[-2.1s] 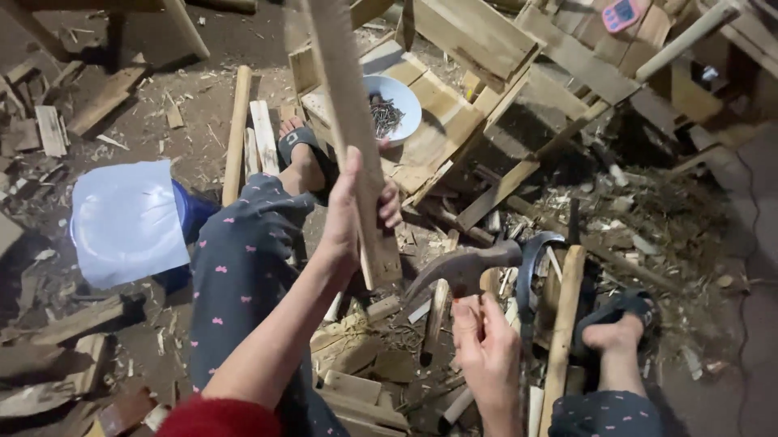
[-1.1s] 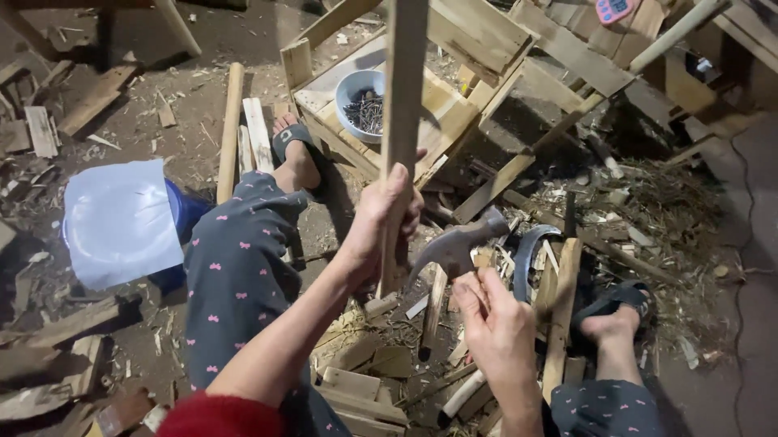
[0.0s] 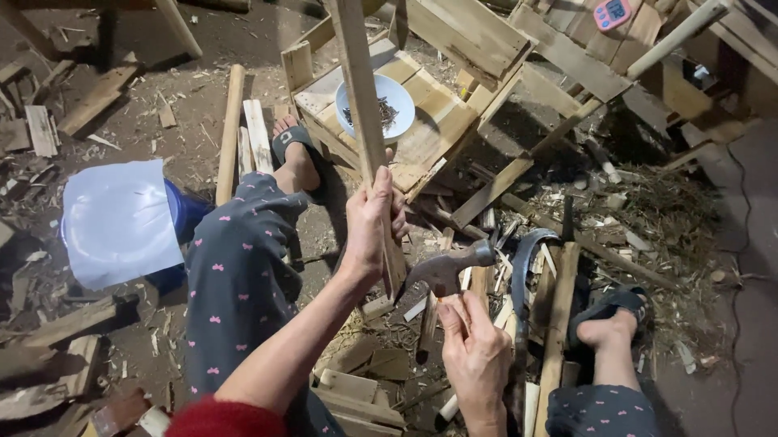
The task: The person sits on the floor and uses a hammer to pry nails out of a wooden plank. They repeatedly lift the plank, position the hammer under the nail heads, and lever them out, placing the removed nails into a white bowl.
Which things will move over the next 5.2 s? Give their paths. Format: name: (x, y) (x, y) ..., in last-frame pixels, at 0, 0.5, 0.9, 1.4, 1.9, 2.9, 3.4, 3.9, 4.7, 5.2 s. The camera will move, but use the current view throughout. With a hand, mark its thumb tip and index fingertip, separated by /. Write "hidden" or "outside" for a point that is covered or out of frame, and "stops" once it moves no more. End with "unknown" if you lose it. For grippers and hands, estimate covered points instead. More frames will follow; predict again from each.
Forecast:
flat wooden plank: (365, 127) (358, 135) (384, 133) (361, 192) (369, 228) (421, 314) (383, 287) (396, 293) (374, 287) (368, 283)
claw hammer: (447, 294) (445, 296) (471, 296) (482, 357) (461, 358) stops
pale round wooden stick: hidden hidden hidden hidden hidden (353, 247) (353, 247) (353, 247) (340, 240) (338, 239)
left hand: (384, 173)/(397, 171) (378, 175)/(385, 155) (397, 185)/(406, 171) (346, 170)/(381, 169) (364, 203)/(374, 219) (431, 281)/(428, 272) (456, 310)/(463, 268) (324, 253)/(313, 239) (322, 294)/(307, 274) (315, 294)/(296, 262)
right hand: (441, 304)/(449, 310) (439, 308)/(445, 313) (470, 298)/(455, 294) (635, 298)/(629, 311) (466, 273)/(463, 249) (485, 300)/(486, 286) (499, 304)/(490, 274) (445, 310)/(454, 314) (429, 310)/(440, 309) (428, 306)/(437, 302)

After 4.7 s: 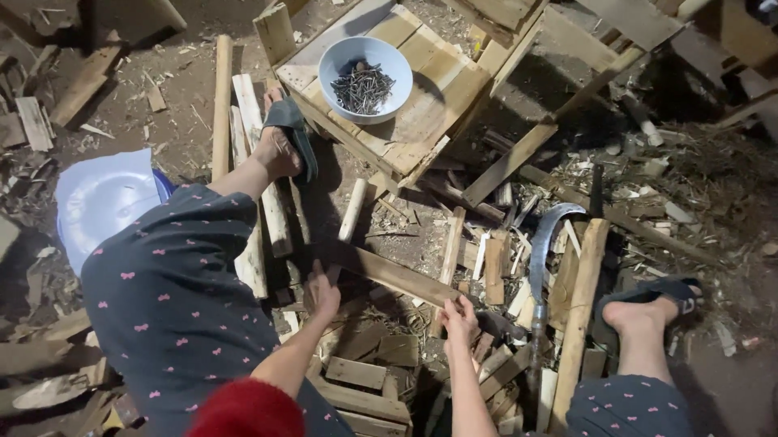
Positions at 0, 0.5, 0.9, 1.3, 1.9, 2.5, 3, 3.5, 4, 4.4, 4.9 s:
left hand: (333, 287)/(316, 266) (325, 287)/(303, 254) (314, 261)/(314, 268) (321, 289)/(309, 266) (321, 287)/(313, 265) (322, 285)/(315, 265) (321, 283)/(316, 265) (323, 281)/(316, 266) (320, 287)/(315, 264) (319, 288)/(313, 265) (322, 281)/(312, 282)
right hand: (449, 300)/(461, 297) (447, 298)/(457, 292) (452, 298)/(464, 294) (444, 300)/(458, 290) (446, 301)/(457, 291) (447, 299)/(458, 291) (446, 300)/(456, 292) (449, 289)/(456, 291) (434, 305)/(456, 303) (431, 320)/(448, 315) (431, 324)/(444, 326)

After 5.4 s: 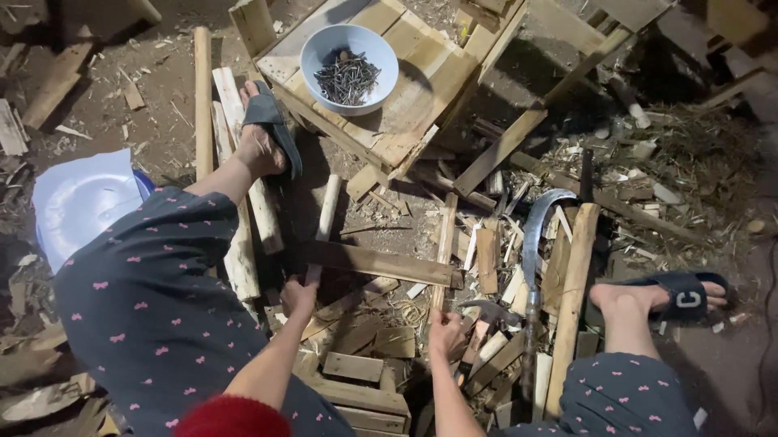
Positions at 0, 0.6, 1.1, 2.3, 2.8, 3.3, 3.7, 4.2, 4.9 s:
short wooden block: (487, 261) (484, 258) (478, 259) (316, 287) (313, 285) (316, 285) (316, 282) (325, 300) (442, 315)
left hand: (315, 282)/(304, 279) (311, 286)/(301, 281) (309, 278)/(297, 285) (301, 292)/(297, 299) (296, 296)/(298, 295) (302, 299)/(301, 296) (303, 297)/(299, 295) (291, 284)/(294, 295) (293, 283)/(293, 295)
right hand: (437, 312)/(445, 318) (477, 287)/(493, 282) (474, 279)/(489, 281) (322, 316)/(326, 312) (321, 300)/(321, 298) (318, 302)/(322, 304) (318, 302)/(321, 303) (333, 308)/(337, 306) (439, 319)/(451, 317)

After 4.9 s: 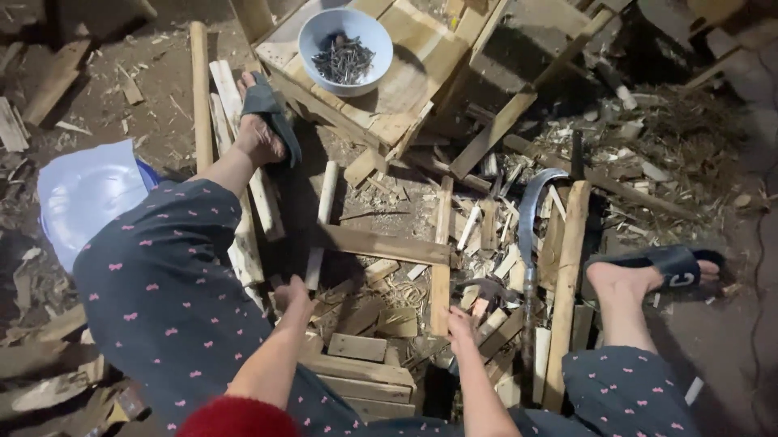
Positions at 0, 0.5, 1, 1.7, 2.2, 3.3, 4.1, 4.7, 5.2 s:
flat wooden plank: (383, 246) (383, 246) (378, 242) (372, 242) (372, 243) (369, 247) (368, 248) (369, 245) (367, 251)
short wooden block: (440, 300) (437, 297) (435, 297) (433, 295) (433, 296) (431, 300) (431, 302) (435, 298) (511, 240)
left hand: (293, 272)/(293, 285) (297, 278)/(297, 284) (300, 242)/(289, 233) (303, 238)/(304, 234) (321, 256)/(299, 236) (419, 267)/(438, 242) (424, 277)/(437, 250) (416, 279)/(437, 248) (417, 282)/(432, 258)
right hand: (437, 304)/(448, 303) (437, 301)/(445, 302) (438, 305)/(442, 303) (437, 303)/(442, 302) (436, 305)/(438, 302) (433, 310)/(431, 307) (432, 311)/(431, 309) (438, 310)/(436, 305) (496, 259)/(509, 268)

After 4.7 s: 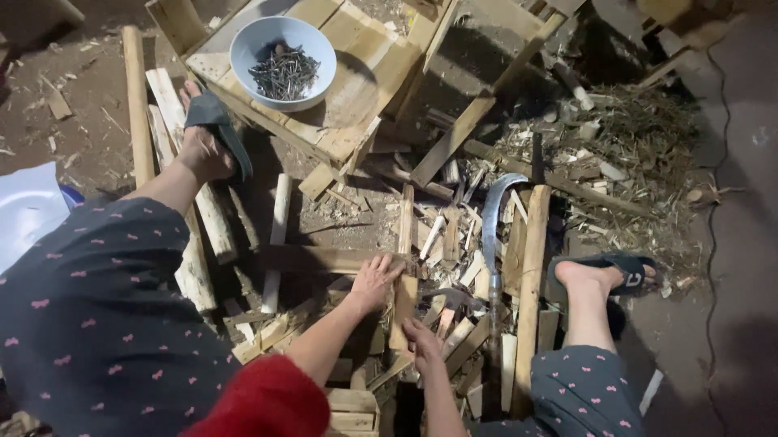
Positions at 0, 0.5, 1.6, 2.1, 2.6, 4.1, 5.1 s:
short wooden block: (402, 313) (475, 250) (470, 235) stops
right hand: (407, 324)/(405, 318) (462, 270)/(476, 277) (408, 266)/(409, 266) (410, 269)/(409, 267) (448, 317)/(458, 329) (405, 265)/(402, 266) (408, 268)/(410, 262)

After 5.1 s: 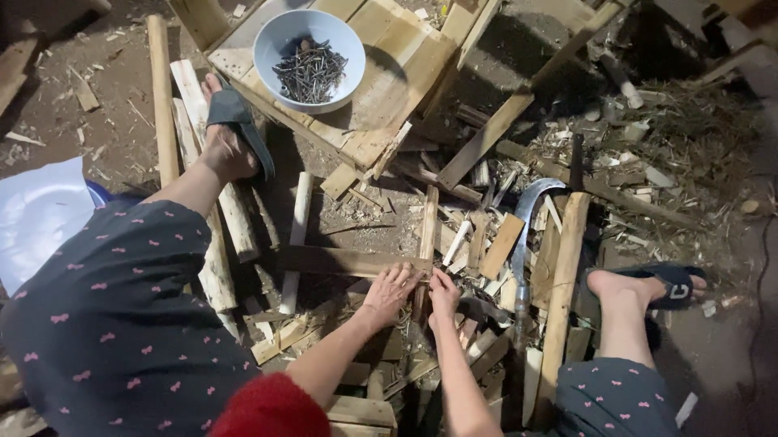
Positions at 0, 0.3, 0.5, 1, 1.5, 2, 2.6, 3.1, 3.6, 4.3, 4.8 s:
flat wooden plank: (355, 263) (350, 264) (350, 267) (350, 266) (354, 266) (356, 265) (360, 268) (359, 260) (357, 264) (356, 267) (391, 280)
claw hammer: (468, 330) (469, 334) (469, 336) (468, 330) (446, 313) (449, 306) (447, 302) (453, 296) (465, 308) (452, 329) (455, 350)
left hand: (401, 302)/(420, 273) (405, 298)/(420, 274) (401, 304)/(425, 269) (406, 301)/(421, 273) (408, 304)/(427, 272) (402, 310)/(422, 275) (406, 304)/(424, 275) (403, 300)/(419, 272) (404, 301)/(423, 273) (384, 289)/(398, 255) (417, 297)/(433, 261)
right hand: (432, 277)/(433, 271) (451, 306)/(454, 297) (465, 341)/(477, 342) (458, 327)/(466, 327) (440, 311)/(440, 311) (440, 306)/(438, 309) (441, 299)/(442, 308) (443, 302)/(445, 299) (455, 310)/(459, 311) (456, 315)/(477, 312) (481, 286)/(484, 275)

